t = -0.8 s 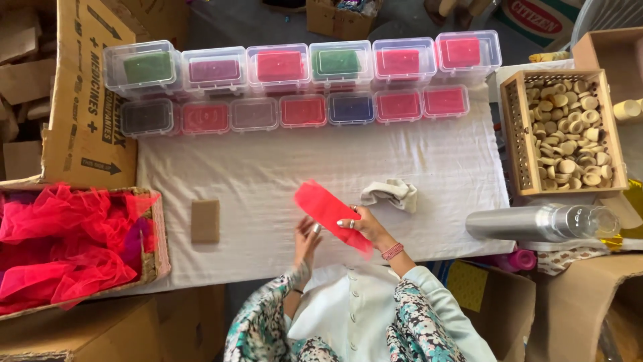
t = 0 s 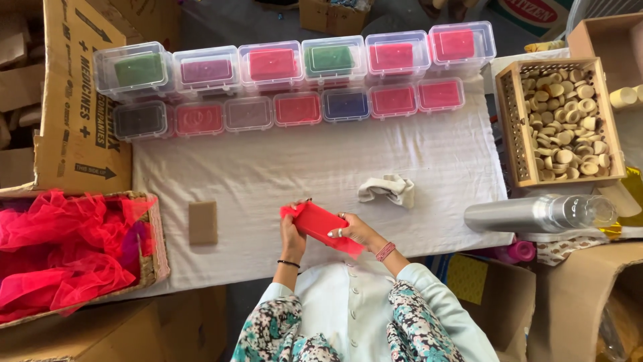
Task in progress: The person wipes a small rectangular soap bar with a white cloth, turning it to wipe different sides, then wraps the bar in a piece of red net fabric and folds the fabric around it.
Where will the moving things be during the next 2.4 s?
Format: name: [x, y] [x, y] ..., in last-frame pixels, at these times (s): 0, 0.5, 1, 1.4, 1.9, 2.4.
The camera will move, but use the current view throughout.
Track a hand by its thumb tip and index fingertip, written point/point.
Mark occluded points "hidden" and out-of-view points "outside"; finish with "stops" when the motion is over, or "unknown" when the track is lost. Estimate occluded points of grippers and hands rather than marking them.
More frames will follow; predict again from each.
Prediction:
soap bar wrapped in red net fabric: [325, 226] [326, 229] [330, 228] [332, 226] [331, 225] [323, 252]
left hand: [294, 212]/[296, 208] [299, 215]/[303, 214] [309, 222]/[312, 217] [315, 219]/[315, 205] [313, 217]/[307, 202] [312, 259]/[326, 232]
right hand: [330, 234]/[328, 224] [333, 234]/[328, 224] [336, 233]/[332, 223] [333, 231]/[332, 220] [332, 233]/[332, 220] [337, 256]/[327, 239]

